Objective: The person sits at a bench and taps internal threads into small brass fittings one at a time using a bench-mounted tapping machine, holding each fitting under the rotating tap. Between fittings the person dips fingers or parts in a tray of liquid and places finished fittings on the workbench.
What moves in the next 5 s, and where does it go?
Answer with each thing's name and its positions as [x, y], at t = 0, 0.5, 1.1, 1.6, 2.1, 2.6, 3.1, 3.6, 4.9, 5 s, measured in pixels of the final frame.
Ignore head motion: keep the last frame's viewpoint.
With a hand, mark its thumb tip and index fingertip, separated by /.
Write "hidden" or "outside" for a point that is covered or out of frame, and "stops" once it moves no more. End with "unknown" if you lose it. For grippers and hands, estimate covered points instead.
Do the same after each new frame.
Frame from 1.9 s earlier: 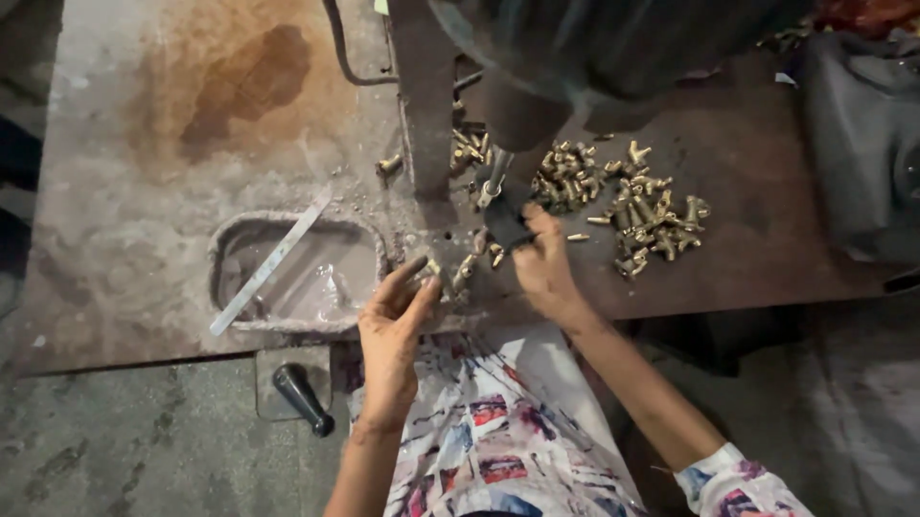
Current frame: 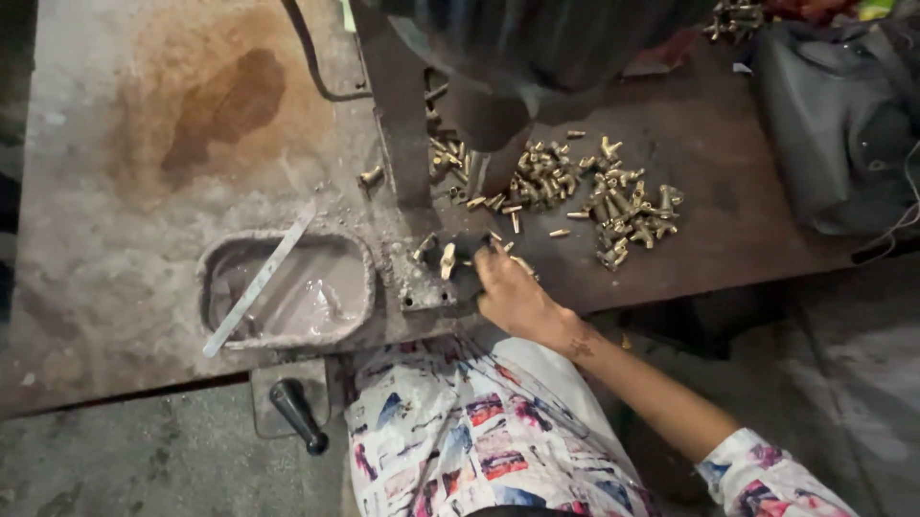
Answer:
black rubber grip pad: [469, 253] [478, 220] [483, 224] [478, 199] [490, 191] [469, 199] [498, 215] [501, 218] [487, 222] [487, 222]
brass valve fitting: [448, 260] [461, 199] [479, 191] [460, 193] [473, 186] [447, 195] [478, 189] [479, 195] [470, 195] [468, 196]
brass valve fitting: hidden hidden hidden [532, 294] [499, 283] [456, 269] stops
right hand: [487, 282]/[478, 255] [495, 245]/[500, 214] [484, 246]/[479, 229] [508, 212]/[487, 178] [498, 209]/[475, 192] [505, 224]/[483, 193] [506, 240]/[506, 206] [504, 236]/[490, 211] [503, 242]/[502, 216] [505, 247]/[505, 217]

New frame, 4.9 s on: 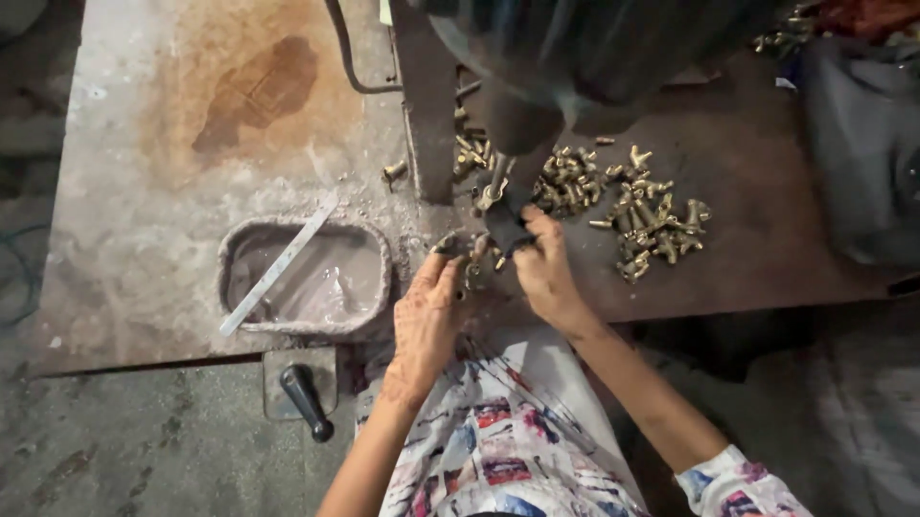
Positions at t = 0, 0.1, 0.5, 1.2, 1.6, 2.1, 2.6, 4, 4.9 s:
black rubber grip pad: [506, 224] [506, 224] [505, 229] [512, 216] [509, 219] [514, 217] [644, 145] [499, 218] [486, 205]
brass valve fitting: [490, 195] [489, 197] [488, 202] [495, 188] [491, 190] [548, 158] [611, 123] hidden hidden
brass valve fitting: [471, 267] [471, 267] [471, 267] [471, 267] [471, 267] [471, 267] [471, 267] [491, 192] [494, 178]
small brass plug: [440, 244] [444, 245] [459, 250] [437, 286] [437, 295] hidden hidden hidden hidden
left hand: [467, 295]/[462, 254] [457, 283]/[448, 238] [456, 277]/[451, 252] [445, 304]/[434, 275] [447, 311]/[433, 281] [471, 238]/[473, 217] [454, 271]/[446, 239] [477, 210]/[471, 173] [482, 270]/[502, 254]
right hand: [520, 246]/[522, 219] [522, 251]/[524, 220] [518, 253]/[522, 222] [519, 237]/[515, 217] [517, 239]/[503, 219] [519, 240]/[503, 215] [651, 198]/[631, 175] [520, 229]/[522, 198] [497, 237]/[491, 203]

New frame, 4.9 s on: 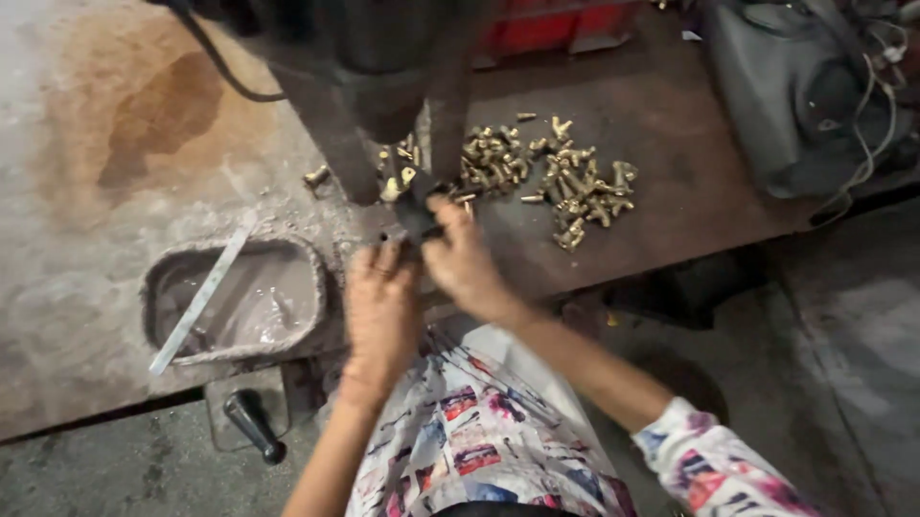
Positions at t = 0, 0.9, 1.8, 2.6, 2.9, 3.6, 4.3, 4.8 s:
black rubber grip pad: [417, 210] [439, 184] [439, 197] [462, 213] [461, 216] [458, 215] [452, 226] [445, 227]
brass valve fitting: [395, 185] [415, 186] [412, 196] [408, 199] [396, 205] [406, 196] [414, 201] [402, 203]
brass valve fitting: hidden [481, 303] [411, 275] stops
small brass plug: hidden hidden hidden [282, 298] [288, 296] [395, 292] [385, 290] [378, 289]
left hand: [424, 274]/[441, 255] [468, 320]/[473, 296] [489, 268]/[492, 246] [299, 322]/[304, 307] [314, 325]/[321, 317] [395, 315]/[387, 301] [387, 291]/[385, 255] [385, 303]/[374, 280]
right hand: [433, 239]/[423, 207] [471, 201]/[439, 172] [477, 220]/[448, 179] [470, 238]/[461, 196] [470, 242]/[450, 202] [478, 243]/[475, 215] [472, 246]/[471, 211] [462, 249]/[446, 217]

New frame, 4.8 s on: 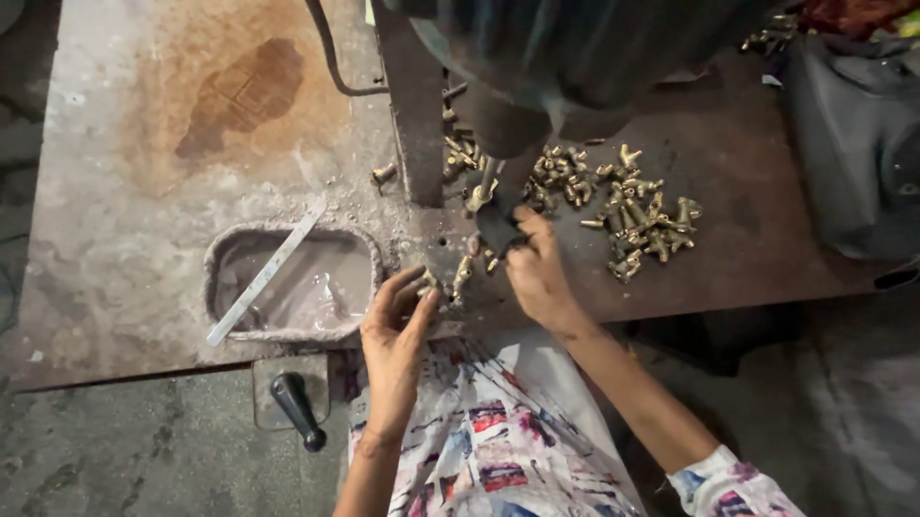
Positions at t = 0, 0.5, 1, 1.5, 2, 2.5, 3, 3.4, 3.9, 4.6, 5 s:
black rubber grip pad: [499, 225] [502, 224] [504, 227] [629, 203] [467, 262] [503, 229] [478, 214] [480, 203] [504, 201] [494, 198] [507, 212]
brass valve fitting: [480, 197] [483, 195] [541, 192] [603, 188] hidden hidden hidden hidden hidden hidden hidden
brass valve fitting: [461, 274] [461, 274] [461, 274] [461, 274] [475, 234] [489, 193] [459, 193] [458, 187] [479, 193] [468, 191] [485, 186]
brass valve fitting: hidden hidden hidden hidden hidden hidden hidden hidden [485, 271] [458, 268] [458, 268]
left hand: [436, 294]/[426, 269] [432, 299]/[417, 271] [454, 255]/[452, 234] [442, 279]/[437, 241] [443, 286]/[438, 254] [481, 216]/[473, 189] [593, 225]/[593, 202] [558, 277]/[568, 257] [469, 302]/[488, 262] [540, 263]/[545, 248] [485, 323]/[484, 301]
right hand: [512, 250]/[501, 216] [517, 248]/[518, 216] [518, 248]/[505, 211] [659, 228]/[634, 200] [494, 285]/[477, 271] [514, 242]/[520, 209] [496, 244]/[499, 206] [504, 227]/[494, 186] [515, 210]/[483, 187] [528, 220]/[516, 199] [527, 235]/[518, 197]

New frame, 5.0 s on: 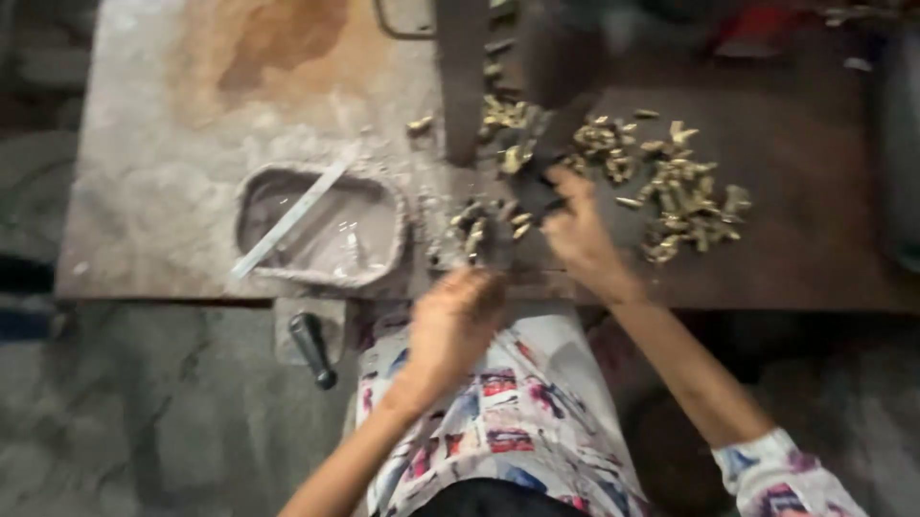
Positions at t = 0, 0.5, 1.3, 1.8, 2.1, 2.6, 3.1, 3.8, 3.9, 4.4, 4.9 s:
black rubber grip pad: [535, 187] [552, 185] [546, 190] [540, 192] [526, 195] [534, 198] [529, 206] [536, 201] [536, 234] [760, 111] [483, 224]
brass valve fitting: [515, 157] [534, 151] [528, 160] [521, 164] [514, 161] [520, 166] [510, 175] [515, 206] [515, 210] [682, 75] hidden
brass valve fitting: [474, 237] [474, 237] [474, 237] [474, 237] [474, 237] [474, 237] [474, 237] [474, 237] [474, 237] [474, 237] [496, 198]
small brass plug: hidden [351, 222] [463, 255] [453, 228] [447, 211] [454, 228] [450, 171] hidden hidden hidden hidden
left hand: [497, 295]/[499, 273] [362, 265]/[376, 252] [458, 273]/[451, 261] [460, 230]/[465, 201] [446, 230]/[442, 208] [460, 247]/[446, 209] [469, 201]/[441, 151] [494, 206]/[501, 175] [483, 218]/[502, 183] [455, 224]/[452, 189] [451, 244]/[451, 217]
right hand: [552, 213]/[548, 173] [552, 208]/[558, 172] [555, 220]/[564, 181] [550, 222]/[554, 187] [535, 222]/[541, 190] [540, 221]/[525, 195] [540, 222]/[536, 190] [536, 219]/[532, 184] [541, 238]/[534, 205] [698, 218]/[671, 186] [506, 250]/[488, 228]

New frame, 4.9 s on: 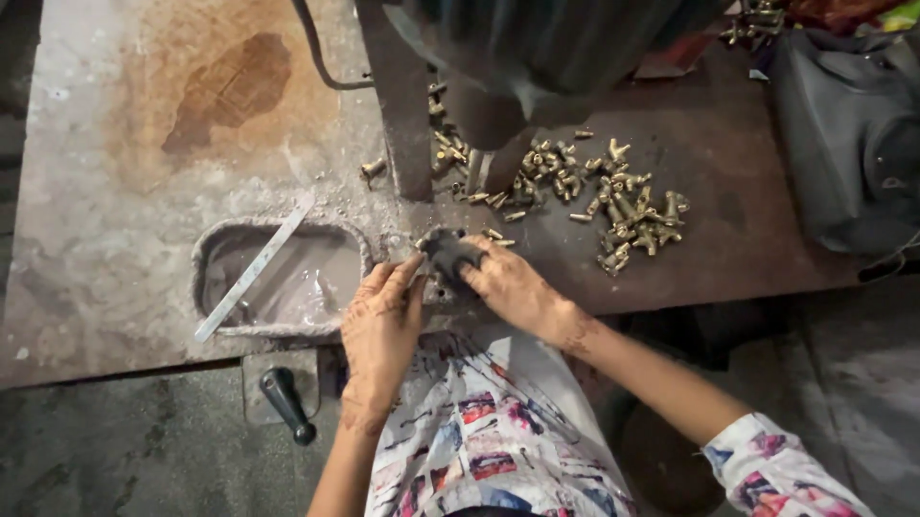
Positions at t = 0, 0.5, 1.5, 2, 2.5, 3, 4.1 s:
black rubber grip pad: [451, 257] [490, 230] [476, 212] [504, 206] [488, 201] [504, 218] [555, 179]
brass valve fitting: [460, 233] [475, 194] [450, 202] [481, 197] [464, 193] [477, 188] hidden
brass valve fitting: hidden hidden [535, 301] [469, 269] [440, 265] stops
small brass plug: hidden hidden hidden hidden hidden [315, 278] [429, 292]
left hand: [423, 282]/[420, 256] [474, 217]/[449, 180] [536, 311]/[533, 315] [461, 309]/[469, 267] [525, 270]/[531, 242] [335, 309]/[348, 290] [426, 312]/[417, 297]
right hand: [477, 279]/[457, 261] [500, 247]/[499, 217] [499, 230]/[490, 191] [513, 220]/[472, 196] [496, 227]/[478, 191] [514, 245]/[513, 215] [535, 200]/[542, 155]

